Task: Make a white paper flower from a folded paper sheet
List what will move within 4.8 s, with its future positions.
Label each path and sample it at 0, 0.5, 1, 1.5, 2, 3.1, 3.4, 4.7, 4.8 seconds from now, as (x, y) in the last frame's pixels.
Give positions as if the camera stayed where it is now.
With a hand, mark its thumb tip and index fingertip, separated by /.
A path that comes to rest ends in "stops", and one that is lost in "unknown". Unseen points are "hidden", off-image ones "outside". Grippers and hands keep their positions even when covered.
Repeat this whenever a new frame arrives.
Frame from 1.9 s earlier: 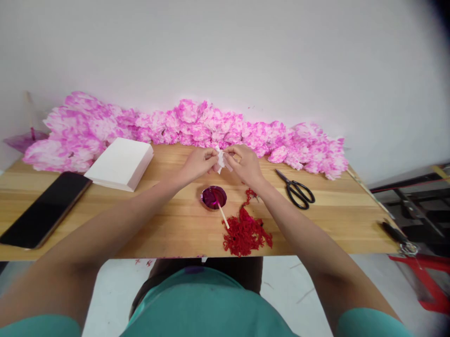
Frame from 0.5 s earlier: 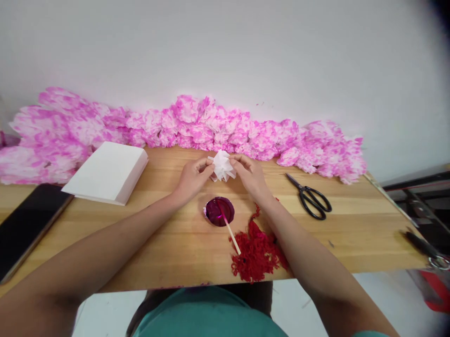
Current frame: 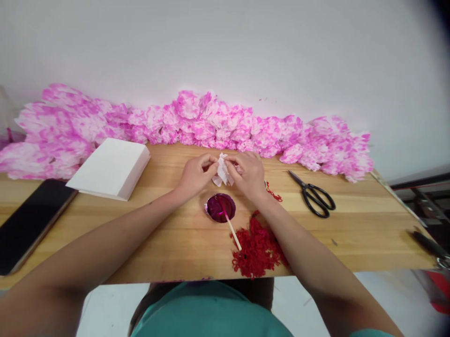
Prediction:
white paper flower: (222, 169) (224, 165) (224, 161) (227, 162) (228, 161) (220, 156) stops
left hand: (219, 164)/(219, 167) (220, 165)/(221, 169) (219, 161)/(219, 166) (222, 163)/(222, 168) (222, 162)/(222, 170) (219, 160)/(219, 169) (224, 165)/(220, 172) (217, 161)/(212, 162) (214, 159)/(211, 162)
right hand: (226, 162)/(223, 162) (227, 160)/(227, 161) (231, 158)/(229, 161) (233, 155)/(230, 160) (237, 151)/(234, 158) (235, 153)/(233, 163) (227, 161)/(231, 170) (226, 166)/(226, 170) (227, 165)/(227, 169)

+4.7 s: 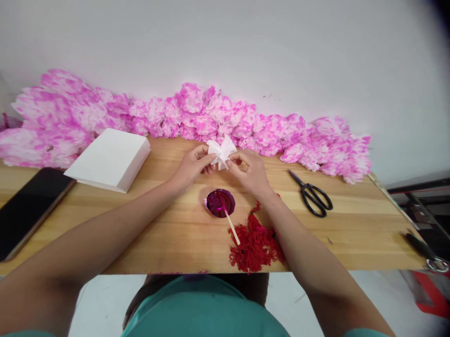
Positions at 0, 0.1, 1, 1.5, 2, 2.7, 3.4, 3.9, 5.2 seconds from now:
white paper flower: (221, 153) (221, 153) (221, 154) (220, 154) (227, 168) (225, 165) stops
left hand: (218, 156)/(213, 158) (216, 154)/(212, 157) (215, 154)/(213, 158) (217, 155)/(214, 159) (223, 161)/(223, 164) (222, 166)/(224, 164) (219, 166)/(222, 166) (219, 167)/(221, 168) (218, 163)/(217, 164)
right hand: (227, 162)/(227, 166) (228, 161)/(228, 165) (254, 257)/(261, 269) (229, 158)/(226, 156) (230, 158)/(231, 166) (229, 163)/(222, 166) (227, 165)/(222, 164) (226, 166)/(220, 165) (231, 164)/(225, 164)

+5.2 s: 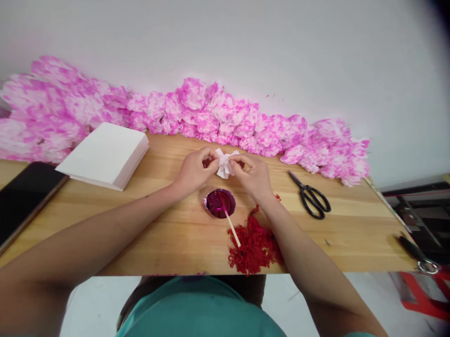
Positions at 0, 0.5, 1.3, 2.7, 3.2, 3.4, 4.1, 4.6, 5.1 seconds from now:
right hand: (232, 163)/(226, 163) (228, 161)/(230, 165) (233, 160)/(229, 159) (234, 156)/(232, 158) (231, 159)/(230, 162) (233, 158)/(231, 161) (229, 160)/(226, 160) (233, 156)/(229, 154) (232, 158)/(229, 158)

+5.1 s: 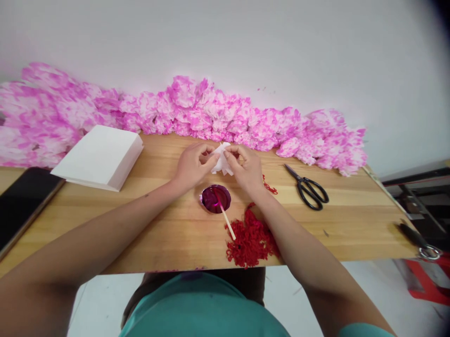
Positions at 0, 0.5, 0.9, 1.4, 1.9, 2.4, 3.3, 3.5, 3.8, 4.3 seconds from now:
white paper flower: (223, 159) (222, 160) (221, 163) (223, 156) (224, 158) (225, 158) (229, 152) (226, 154) (220, 157) (217, 149)
left hand: (218, 155)/(216, 156) (213, 153)/(214, 158) (218, 154)/(218, 160) (212, 150)/(214, 158) (214, 145)/(211, 165) unknown
right hand: (226, 153)/(223, 154) (228, 150)/(224, 152) (223, 153)/(222, 157) (234, 146)/(231, 150) (235, 146)/(231, 151) (238, 144)/(231, 143) (237, 146)/(236, 148) (233, 150)/(231, 151) (226, 154)/(223, 153) (227, 150)/(224, 145)

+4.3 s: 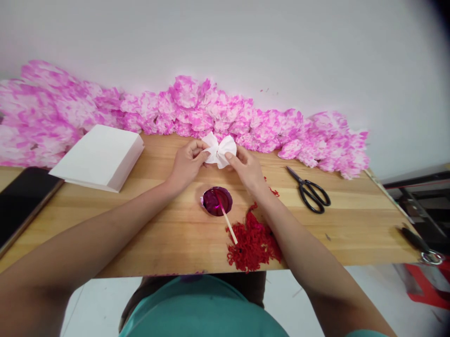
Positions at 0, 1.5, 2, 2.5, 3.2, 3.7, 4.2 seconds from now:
left hand: (210, 152)/(208, 151) (210, 147)/(213, 154) (205, 152)/(208, 142) (207, 152)/(210, 143) (204, 143)/(203, 131) (222, 158)/(220, 161) (219, 156)/(216, 162)
right hand: (229, 152)/(226, 146) (229, 156)/(228, 163) (240, 163)/(236, 179) unknown

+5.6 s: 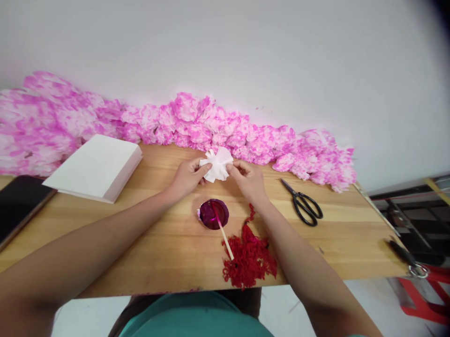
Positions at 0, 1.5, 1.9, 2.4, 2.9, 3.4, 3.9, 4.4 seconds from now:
white paper flower: (217, 164) (218, 165) (217, 166) (218, 167) (220, 170) (219, 171) (222, 174) (213, 161)
left hand: (213, 165)/(211, 171) (214, 166)/(211, 175) (215, 165)/(210, 177) (215, 164)/(212, 179) (218, 172)/(216, 177) (218, 176)/(210, 186) (220, 173)/(205, 185) (210, 161)/(206, 173)
right hand: (228, 165)/(228, 171) (226, 167)/(229, 176) (225, 172)/(222, 170) (223, 171)/(219, 169) (230, 164)/(227, 171) (220, 171)/(222, 170) (228, 162)/(226, 167) (231, 164)/(229, 167)

